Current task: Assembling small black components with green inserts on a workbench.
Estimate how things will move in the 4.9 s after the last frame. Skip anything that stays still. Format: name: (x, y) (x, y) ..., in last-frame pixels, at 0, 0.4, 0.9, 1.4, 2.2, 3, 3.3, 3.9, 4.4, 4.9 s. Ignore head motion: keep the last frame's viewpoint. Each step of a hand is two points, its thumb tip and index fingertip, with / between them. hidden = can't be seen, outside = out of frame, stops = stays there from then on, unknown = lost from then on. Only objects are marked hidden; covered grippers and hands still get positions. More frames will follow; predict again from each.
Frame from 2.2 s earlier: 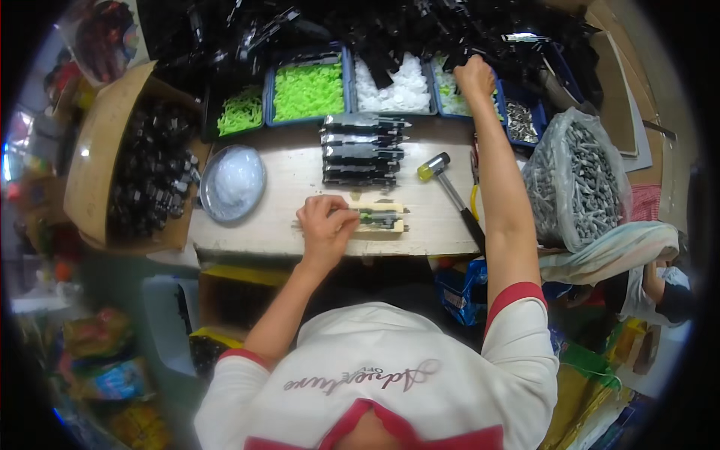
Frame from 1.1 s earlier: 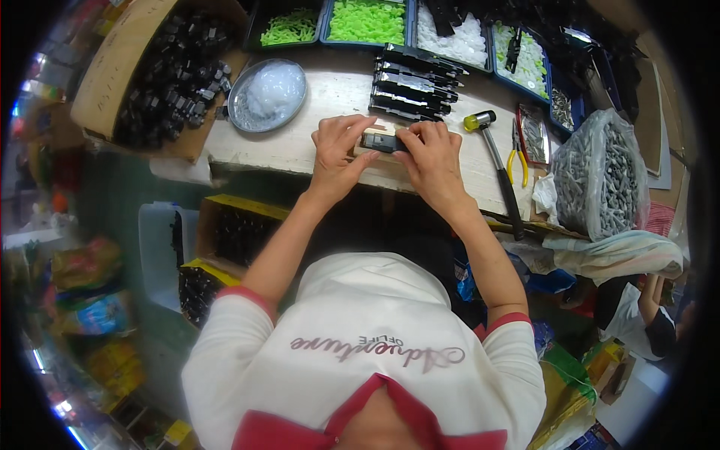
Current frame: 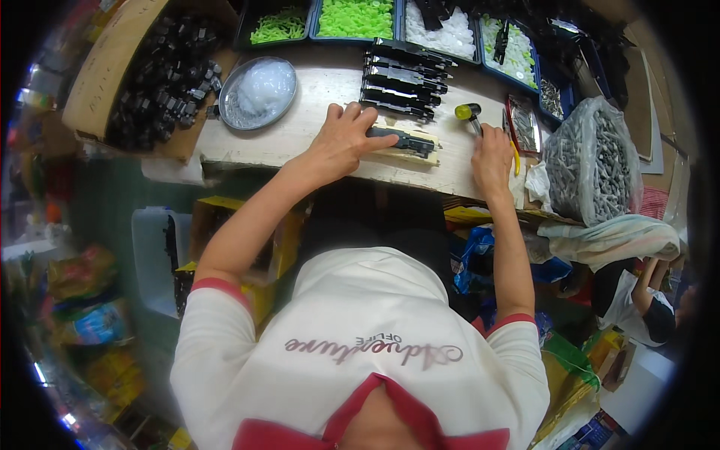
mallet with yellow and black head: (486, 146) (453, 167) (452, 165) (446, 161) (419, 130) (493, 159) (495, 157) (489, 159) stops
black plastic casing cover: (402, 141) (402, 141) (402, 141) (402, 141) (402, 141) (406, 141) (417, 60) hidden hidden hidden
black casing base with green inserts: (401, 147) hidden hidden hidden hidden (406, 147) (418, 64) hidden hidden hidden
black plastic casing base: hidden hidden hidden hidden hidden hidden hidden (432, 14) (428, 11) (392, 136)
left hand: (350, 144)/(395, 139) (355, 139)/(398, 138) (365, 138)/(394, 136) (362, 136)/(390, 111) (395, 181)/(410, 162) (384, 144)/(401, 133) (397, 78)/(416, 69) (284, 82)/(285, 70) (221, 111)/(218, 94) (208, 118)/(207, 110)
right hand: (479, 139)/(485, 125) (443, 163)/(442, 149) (438, 156)/(447, 157) (425, 146)/(426, 139) (393, 116)/(395, 112) (486, 147)/(487, 133) (490, 130)/(486, 111) (440, 15)/(425, 7) (445, 24)/outside (386, 149)/(376, 123)

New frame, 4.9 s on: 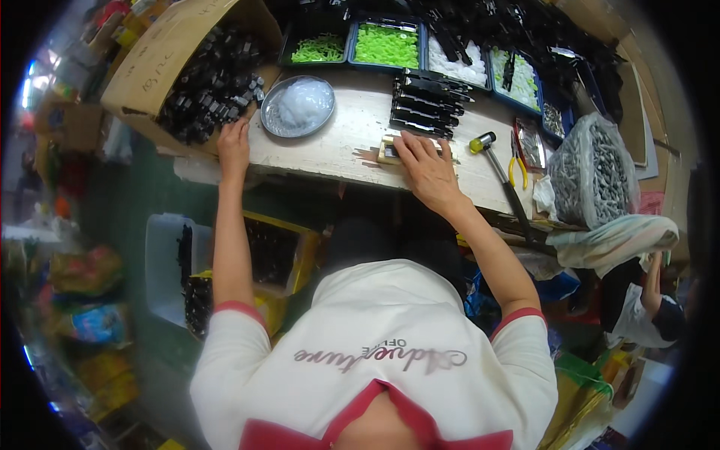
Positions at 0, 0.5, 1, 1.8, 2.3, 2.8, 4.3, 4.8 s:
small black and silver block: hidden (318, 138) (392, 153) (394, 152) (387, 156) stops
thin metal pin: hidden hidden hidden hidden hidden hidden (441, 135) (427, 139)
left hand: (245, 127)/(246, 120) (315, 133)/(318, 123) (392, 152)/(393, 143) (391, 147)/(387, 145) (380, 59)/(378, 52) (379, 53)/(383, 53) (431, 149)/(432, 133) (424, 150)/(426, 132)
right hand: (410, 165)/(403, 141) (406, 169)/(400, 142) (416, 155)/(416, 139) (417, 149)/(415, 139) (530, 162)/(532, 158) (532, 154)/(531, 151) (447, 133)/(446, 134) (434, 139)/(434, 138)

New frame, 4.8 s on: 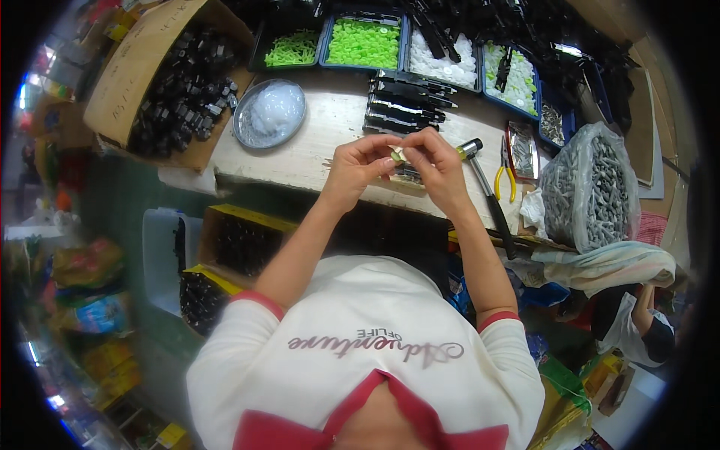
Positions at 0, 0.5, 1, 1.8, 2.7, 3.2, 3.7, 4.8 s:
small green gear: (397, 155) (384, 152) (379, 160) (377, 164) hidden hidden hidden hidden
small white gear: hidden hidden hidden hidden (426, 138) (408, 161) (400, 158) (394, 162)
thin metal pin: hidden hidden hidden (450, 151) (446, 140) (409, 152) (398, 151) hidden
left hand: (395, 162)/(399, 141) (383, 159)/(387, 146) (372, 158)/(376, 145) (422, 61)/(423, 55) (418, 133)/(423, 129) (401, 167)/(403, 160) (393, 170)/(398, 164) (384, 171)/(386, 156)
right hand: (406, 151)/(407, 149) (392, 152)/(394, 149) (389, 160)/(389, 157) (453, 152)/(459, 150) (456, 130)/(450, 134) (415, 142)/(413, 148) (403, 147)/(404, 157) (406, 167)/(404, 162)

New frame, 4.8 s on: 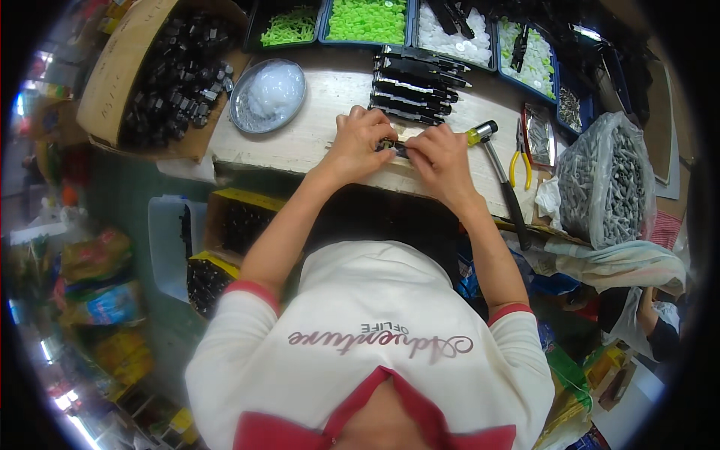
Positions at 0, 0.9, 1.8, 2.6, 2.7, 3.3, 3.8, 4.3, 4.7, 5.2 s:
small pale gear: hidden hidden (465, 140) (430, 137) (427, 137) (390, 145) hidden hidden hidden hidden
left hand: (390, 156)/(393, 139) (520, 73)/(522, 75) (461, 141)/(461, 131) (418, 155)/(426, 141) (414, 151)/(422, 137) (386, 146)/(389, 137) (390, 155)/(393, 148) (392, 154)/(393, 146) (400, 154)/(401, 145) (288, 41)/(296, 34)
right hand: (415, 151)/(413, 146) (529, 140)/(530, 139) (488, 130)/(488, 120) (438, 144)/(437, 135) (438, 147)/(438, 137) (418, 156)/(418, 152) (408, 154)/(408, 153) (427, 147)/(429, 141) (629, 169)/(633, 163) (622, 187)/(628, 176)

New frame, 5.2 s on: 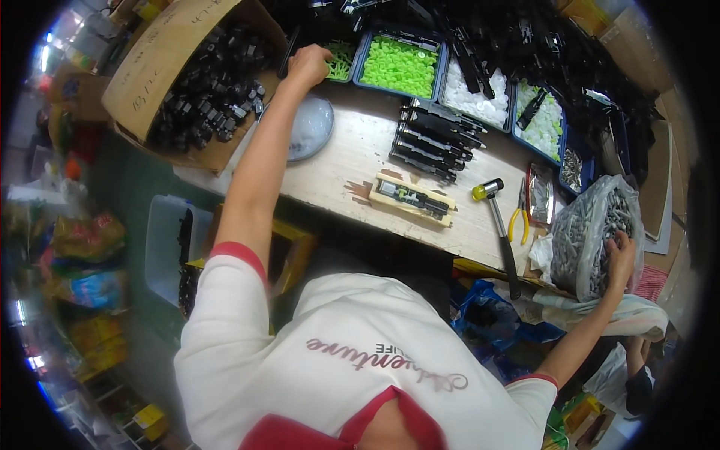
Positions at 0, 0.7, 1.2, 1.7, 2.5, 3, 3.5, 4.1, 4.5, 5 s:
thin green plastic insert: hidden (330, 45) (312, 92) hidden hidden (311, 131) (400, 169) (408, 176) (408, 194) (422, 197)
gray plastic plunger: hidden hidden hidden (569, 200) (460, 196) (438, 195) (421, 181) (422, 182) (421, 200) (439, 205)
left hand: (324, 71)/(332, 65) (327, 49)/(328, 46) (303, 97)/(304, 86) (295, 147)/(300, 141) (279, 142)/(285, 139) (301, 140)/(303, 133) (387, 170)/(392, 166) (397, 184)/(403, 179) (401, 197)/(409, 192) (406, 200)/(412, 187)
right hand: (613, 245)/(620, 234) (619, 250)/(624, 241) (625, 249)/(632, 241) (569, 211)/(574, 202) (463, 202)/(466, 194) (444, 205)/(448, 198) (424, 199)/(430, 186) (427, 198)/(432, 187) (429, 211)/(432, 198) (454, 211)/(455, 201)

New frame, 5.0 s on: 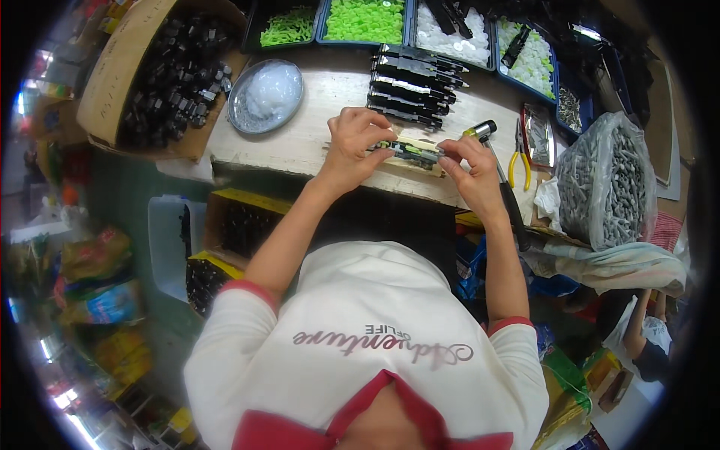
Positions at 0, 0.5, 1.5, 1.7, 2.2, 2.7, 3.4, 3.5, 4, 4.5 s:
mallet with yellow and black head: (499, 171) (499, 171) (499, 171) (499, 171) (499, 171) (499, 171) (499, 171) (499, 171) (497, 168) (476, 179)
black plastic casing cover: (515, 46) (515, 46) (515, 46) (515, 46) (514, 46) (471, 75) (389, 143) (391, 143) (405, 149) (405, 149)
left hand: (389, 154)/(393, 140) (395, 155)/(396, 142) (392, 153)/(396, 152) (391, 153)/(394, 150) (392, 152)/(394, 149) (376, 151)/(379, 136) (362, 151)/(366, 120) (362, 151)/(371, 120) (357, 150)/(396, 143) (356, 149)/(398, 149)
right hand: (444, 160)/(443, 148) (433, 156)/(433, 144) (443, 170)/(429, 159) (456, 146)/(445, 135) (528, 57)/(511, 41) (474, 89)/(476, 61) (385, 155)/(378, 134) (385, 156)/(379, 134) (491, 164)/(499, 147) (467, 172)/(468, 157)

